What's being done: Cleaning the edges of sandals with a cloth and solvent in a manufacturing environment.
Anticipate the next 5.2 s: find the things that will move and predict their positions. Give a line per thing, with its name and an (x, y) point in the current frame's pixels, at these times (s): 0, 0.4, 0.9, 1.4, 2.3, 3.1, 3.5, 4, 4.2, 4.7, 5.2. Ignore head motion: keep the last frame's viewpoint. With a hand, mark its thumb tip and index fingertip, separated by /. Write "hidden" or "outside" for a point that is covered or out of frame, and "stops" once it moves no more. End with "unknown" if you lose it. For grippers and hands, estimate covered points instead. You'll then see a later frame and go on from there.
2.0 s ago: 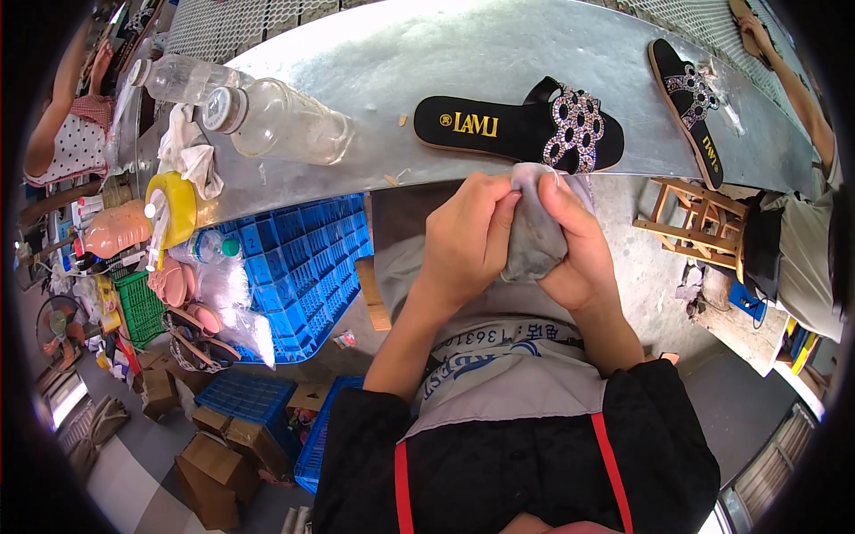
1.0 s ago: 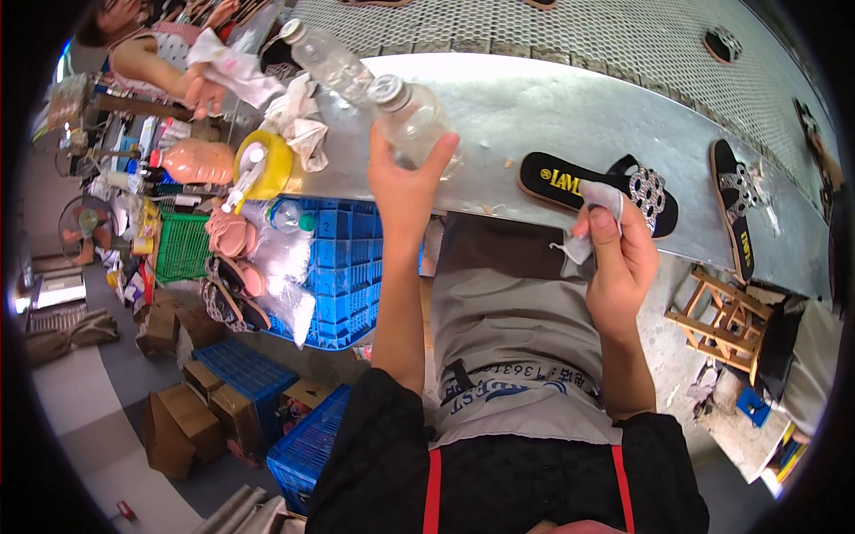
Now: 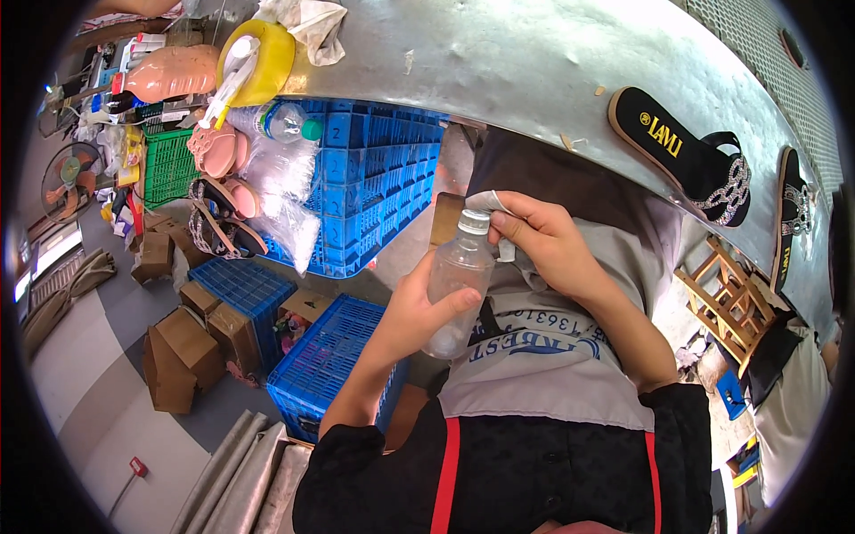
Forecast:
gray cleaning cloth: (489, 204) (469, 186) (557, 160) (733, 256) (727, 222) (714, 214) (712, 182) (710, 208) (709, 192) (707, 178) (713, 177)
clear plastic solvent bottle: (458, 283) (435, 272) (451, 174) (500, 31) (504, 37) stops
black sandal with rhinestone strap: (684, 158) (684, 158) (684, 158) (684, 158) (681, 169) (674, 176) (676, 172) (673, 171) (672, 171) (669, 167) (666, 167)
left hand: (476, 294)/(464, 257) (451, 272)/(451, 248) (487, 214)/(439, 123) (506, 88)/(435, 22) (697, 230)/(735, 174) (688, 233)/(733, 178) (699, 200)/(729, 164) (696, 191)/(729, 159) (697, 191)/(730, 161) (696, 188)/(725, 165) (694, 185)/(722, 163)
right hand: (493, 219)/(470, 206) (467, 202)/(442, 194) (557, 159)/(526, 123) (747, 254)/(748, 228) (720, 253)/(733, 229) (710, 254)/(718, 232) (711, 220)/(715, 202) (715, 243)/(718, 225) (715, 232)/(716, 211) (711, 218)/(713, 197) (716, 222)/(715, 199)

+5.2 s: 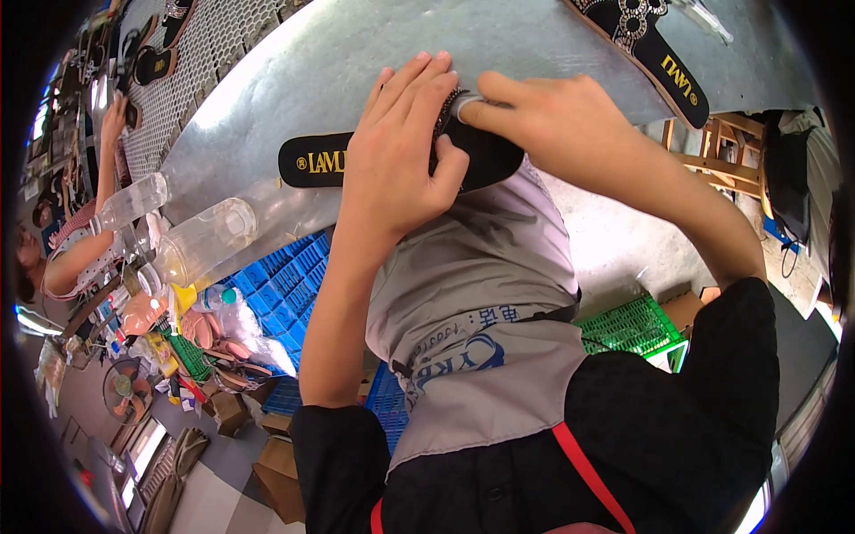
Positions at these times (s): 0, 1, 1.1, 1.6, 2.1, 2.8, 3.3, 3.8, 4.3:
gray cleaning cloth: (464, 104) (506, 121) (493, 102) (481, 83) (492, 118) (479, 116) (536, 263) (353, 237) (397, 235)
clear plastic solvent bottle: (202, 244) (202, 244) (202, 244) (202, 244) (202, 244) (202, 244) (202, 244) (205, 231) (392, 305)
black sandal with rhinestone strap: (401, 155) (404, 145) (400, 139) (400, 130) (399, 138) (401, 147) (386, 122) stops
left hand: (437, 142)/(451, 83) (450, 129)/(456, 78) (452, 124)/(456, 74) (457, 110)/(456, 64) (458, 123)/(451, 55) (455, 141)/(454, 56) (409, 207)/(418, 166) (242, 229)/(192, 218) (403, 332)/(404, 272)
right hand: (518, 137)/(489, 119) (561, 152)/(515, 130) (560, 147)/(513, 124) (542, 130)/(502, 101) (530, 145)/(497, 126) (529, 156)/(496, 132) (527, 265)/(507, 242) (347, 249)/(333, 238) (398, 258)/(379, 237)

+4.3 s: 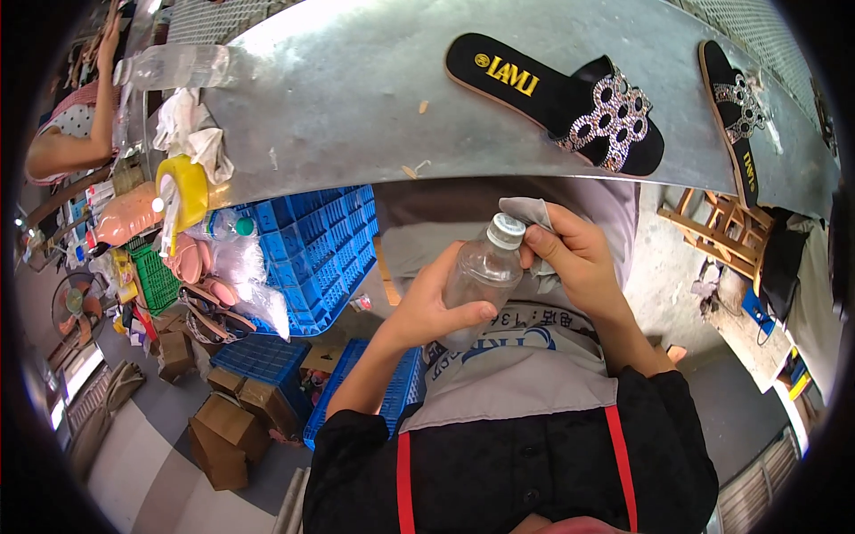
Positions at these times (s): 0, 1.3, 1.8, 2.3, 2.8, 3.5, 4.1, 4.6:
gray cleaning cloth: (526, 211) (571, 226) (658, 197) (628, 127) (640, 162) (624, 124) (620, 108) (642, 145)
clear plastic solvent bottle: (481, 280) (330, 136) (346, 115) stops
left hand: (493, 311)/(487, 251) (372, 172)/(289, 79) (496, 261)/(495, 208) (603, 109)/(622, 86) (601, 112)/(621, 90) (599, 110)/(624, 92) (607, 109)/(625, 90) (606, 106)/(622, 86)
right hand: (524, 233)/(499, 207) (570, 255)/(545, 221) (648, 214)/(640, 183) (643, 177)/(638, 145) (651, 197)/(646, 169) (644, 169)/(635, 142) (648, 156)/(630, 125) (659, 183)/(649, 155)

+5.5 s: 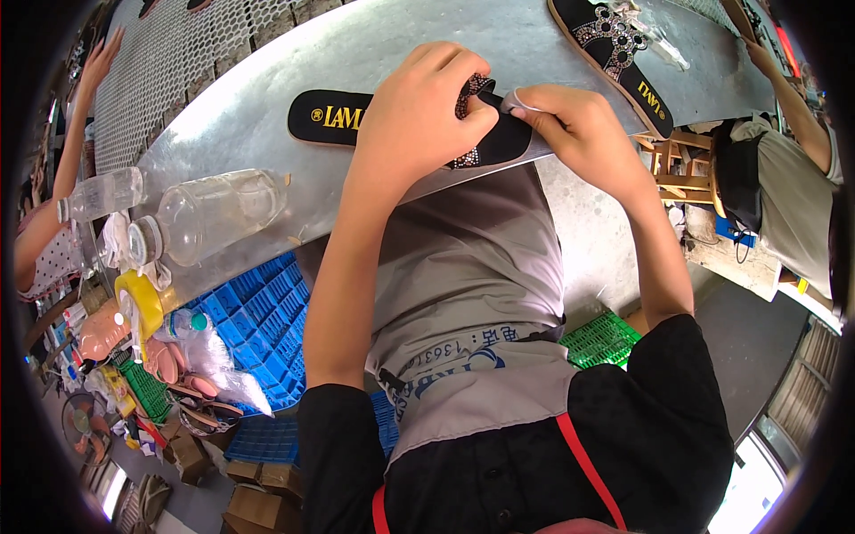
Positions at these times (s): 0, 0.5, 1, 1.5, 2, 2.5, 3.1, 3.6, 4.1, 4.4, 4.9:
gray cleaning cloth: (513, 103) (520, 105) (524, 110) (556, 105) (490, 93) (509, 117) (611, 137) (553, 207) (515, 168) (576, 189) (530, 202)
black sandal with rhinestone strap: (410, 125) (409, 124) (407, 119) (409, 120) (423, 117) (437, 115) (438, 115) (438, 115) (423, 122) (417, 117) (435, 112)
left hand: (473, 99)/(477, 77) (472, 102)/(482, 78) (480, 102)/(483, 79) (472, 104)/(480, 80) (474, 74)/(476, 77) (488, 74)/(479, 80) (450, 61)/(461, 44) (419, 278)/(437, 251) (471, 163)/(467, 110) (475, 164)/(462, 105) (498, 167)/(532, 102)
right hand: (527, 118)/(520, 104) (533, 115)/(525, 107) (537, 119)/(523, 104) (562, 122)/(552, 111) (534, 127)/(502, 105) (541, 144)/(519, 122) (628, 179)/(603, 148) (551, 215)/(538, 185) (527, 203)/(509, 158) (568, 217)/(568, 197) (481, 219)/(469, 216)

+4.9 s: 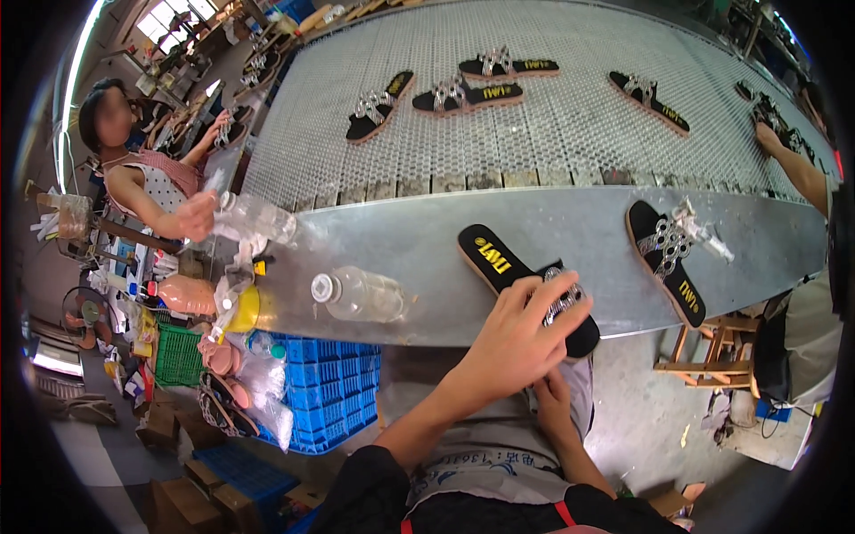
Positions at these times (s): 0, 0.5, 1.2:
gray cleaning cloth: (579, 371) (544, 374) hidden
black sandal with rhinestone strap: (528, 287) (476, 70) (476, 70)
left hand: (555, 336)/(586, 297) (583, 203)/(573, 170) (459, 422)/(467, 415)
right hand: (537, 375)/(528, 371) (542, 363)/(539, 350) (544, 250)/(555, 211)

